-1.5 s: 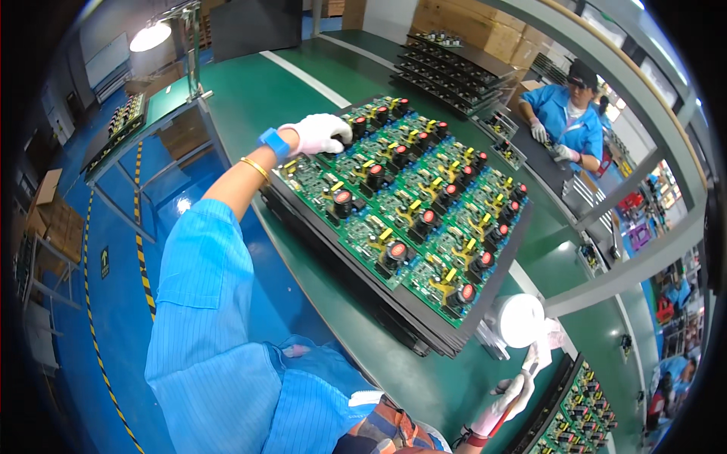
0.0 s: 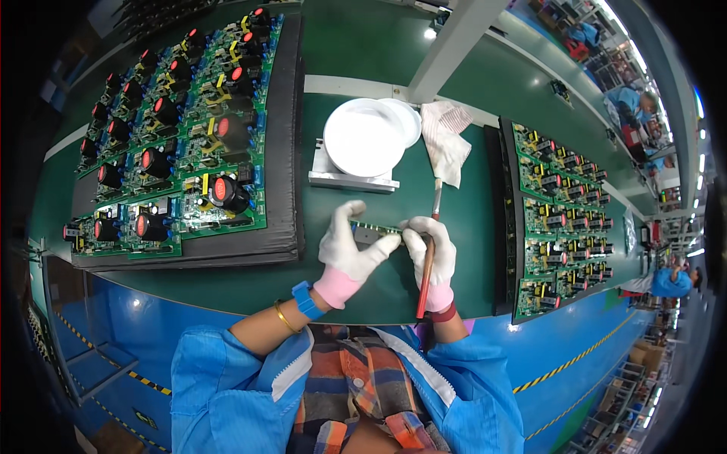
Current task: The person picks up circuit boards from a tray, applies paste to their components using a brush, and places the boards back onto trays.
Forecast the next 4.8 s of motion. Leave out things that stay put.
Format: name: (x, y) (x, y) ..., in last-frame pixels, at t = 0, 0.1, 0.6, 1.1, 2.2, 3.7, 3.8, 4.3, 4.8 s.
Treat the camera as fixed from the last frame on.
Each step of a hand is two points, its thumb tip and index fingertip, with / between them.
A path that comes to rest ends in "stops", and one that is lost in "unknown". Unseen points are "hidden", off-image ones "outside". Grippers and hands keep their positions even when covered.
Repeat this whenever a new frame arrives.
red-handled brush: (429, 250) (446, 251) (461, 147) (457, 131) (462, 273) (455, 283) (452, 282) (513, 268) (450, 242)
green circuit board: (376, 232) (386, 236) (391, 248) (390, 242) (382, 236) (381, 236) (380, 237) (384, 233) (101, 185)
left hand: (392, 238)/(357, 207) (396, 241)/(362, 214) (387, 275)/(374, 228) (383, 274)/(371, 229) (379, 267)/(362, 221) (376, 266)/(362, 222) (376, 267)/(362, 221) (379, 264)/(364, 219) (120, 164)/(106, 130)
right hand: (408, 233)/(414, 223) (424, 227)/(430, 214) (412, 149)/(406, 154) (424, 130)/(414, 152) (419, 252)/(426, 245) (421, 248)/(431, 249) (418, 247)/(427, 250) (497, 248)/(489, 239) (440, 203)/(438, 191)

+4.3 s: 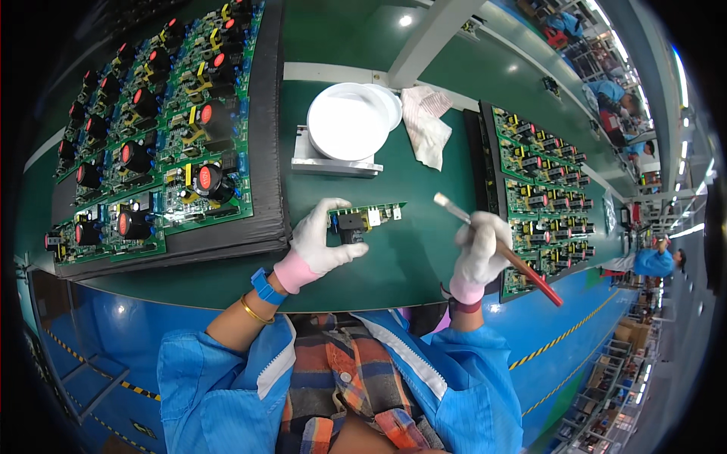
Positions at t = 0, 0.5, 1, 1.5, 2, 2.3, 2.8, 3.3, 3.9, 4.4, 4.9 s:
red-handled brush: (498, 247) (432, 225) (419, 218) (415, 219) (416, 232) (442, 220) (412, 232) (444, 229) (441, 229) (455, 244) (402, 288)
green circuit board: (366, 219) (77, 186) (57, 208) stops
green circuit board: (66, 155) (66, 155) (66, 155) (69, 154) (122, 176) (377, 246) (355, 220) (364, 221) stops
left hand: (363, 250)/(345, 206) (98, 162)/(83, 129) (57, 183)/(59, 190) (79, 150)/(81, 137) (104, 197)/(83, 212) (359, 248)/(350, 254) (330, 230)/(328, 223) (370, 226)/(333, 196) (363, 252)/(343, 202) (364, 251)/(344, 205) (364, 250)/(346, 210)
right hand: (481, 229)/(473, 220) (421, 186)/(419, 174) (410, 181)/(409, 172) (407, 183)/(405, 176) (401, 195)/(401, 186) (429, 194)/(419, 187) (390, 216)/(396, 206) (426, 216)/(431, 194) (412, 228)/(403, 226) (417, 233)/(415, 227) (368, 252)/(381, 247)

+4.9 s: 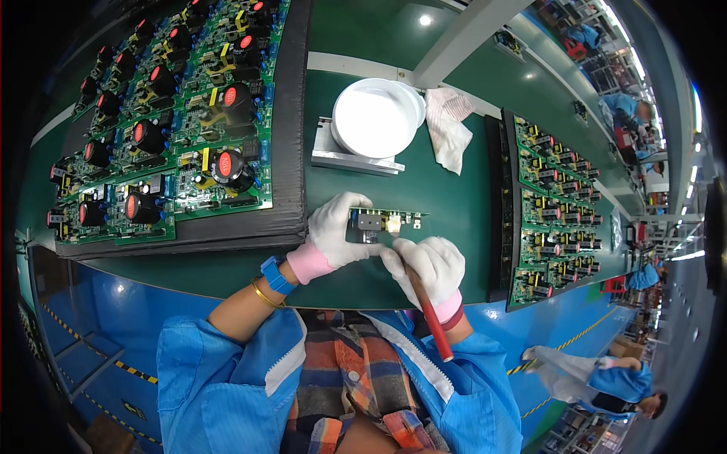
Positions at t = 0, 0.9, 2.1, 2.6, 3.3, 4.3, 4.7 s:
red-handled brush: (418, 289) (487, 229) (496, 253) (431, 228) (434, 225) (438, 221) (457, 234)
green circuit board: (384, 222) (382, 220) (384, 217) (65, 103) (70, 143) stops
green circuit board: (87, 92) (87, 92) (87, 92) (87, 92) (87, 92) (347, 212) (393, 219)
right hand: (387, 250)/(401, 247) (454, 220)/(446, 220) (477, 234)/(484, 220) (422, 190)/(421, 180) (427, 188)/(429, 178) (426, 195)/(430, 181) (441, 209)/(439, 194)

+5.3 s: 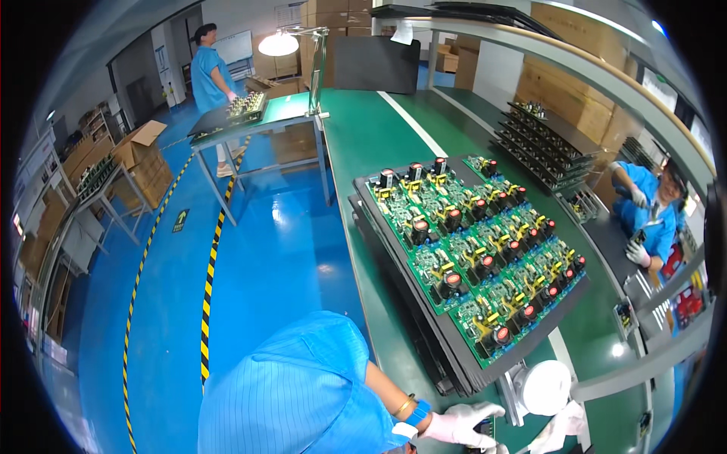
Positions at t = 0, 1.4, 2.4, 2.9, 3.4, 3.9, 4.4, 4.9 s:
red-handled brush: hidden outside (520, 453) outside outside outside outside outside
left hand: (489, 445)/(501, 413) (466, 452)/(496, 422) (469, 449)/(501, 416) (467, 450)/(495, 425) (456, 445)/(485, 420) stops
right hand: (490, 445)/(503, 446) outside outside outside outside outside outside outside/(481, 450)

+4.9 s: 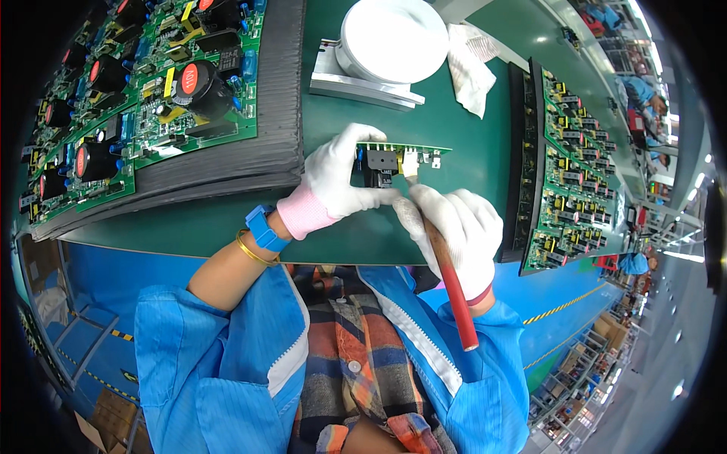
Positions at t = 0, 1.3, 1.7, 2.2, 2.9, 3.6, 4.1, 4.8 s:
red-handled brush: (440, 250) (437, 251) (526, 224) (501, 203) (512, 229) (444, 255) (538, 230) (462, 178)
green circuit board: (398, 160) (393, 157) (390, 155) (382, 160) (387, 160) (386, 163) (219, 87) hidden
left hand: (389, 193)/(375, 139) (393, 197)/(374, 137) (391, 197)/(373, 136) (382, 197)/(371, 137) (387, 197)/(374, 138) (386, 201)/(371, 141) (396, 212)/(384, 154) unknown
right hand: (413, 214)/(422, 192) (411, 214)/(415, 200) (491, 218)/(493, 205) (498, 203)/(481, 195) (482, 207)/(483, 198) (421, 211)/(437, 204) (522, 209)/(522, 193) (459, 138)/(459, 127)

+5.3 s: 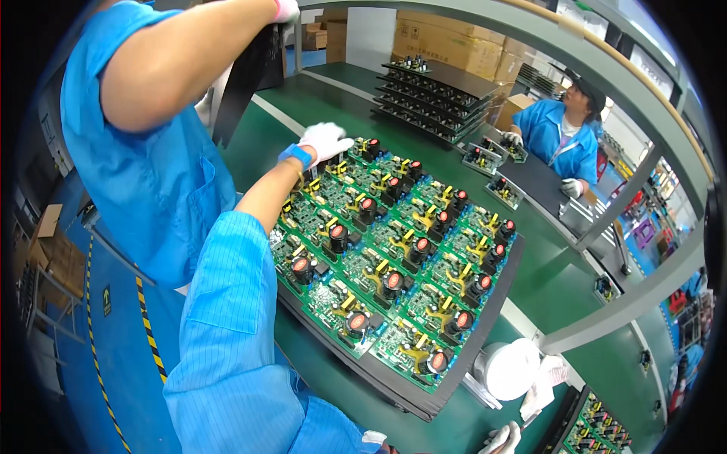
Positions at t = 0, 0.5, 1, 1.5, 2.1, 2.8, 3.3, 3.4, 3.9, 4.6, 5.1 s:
red-handled brush: (505, 445) (498, 450) outside (509, 450) outside outside (553, 434) (553, 427) (556, 398) (526, 453) outside
green circuit board: (365, 151) (384, 144) (522, 380) (470, 438) (459, 433) (453, 434) (463, 433) (465, 432) (469, 434) (464, 425) (464, 426)
left hand: (353, 142)/(339, 139) (377, 141)/(383, 134) (501, 385)/(481, 365) (460, 429)/(455, 431) (469, 440)/(466, 410) (442, 450)/(455, 417) (450, 450)/(463, 414) (451, 450)/(464, 413) (454, 453)/(466, 415) (451, 444)/(463, 409) (450, 445)/(464, 408)
right hand: (505, 429)/(512, 422) (502, 428)/(511, 421) (501, 431)/(508, 422) (509, 448)/(509, 438) (480, 443)/(486, 439) (481, 446)/(496, 441) (543, 420)/(537, 415) (539, 411)/(532, 408) (529, 388)/(524, 390) (520, 449)/(514, 446) (494, 449)/(491, 445)

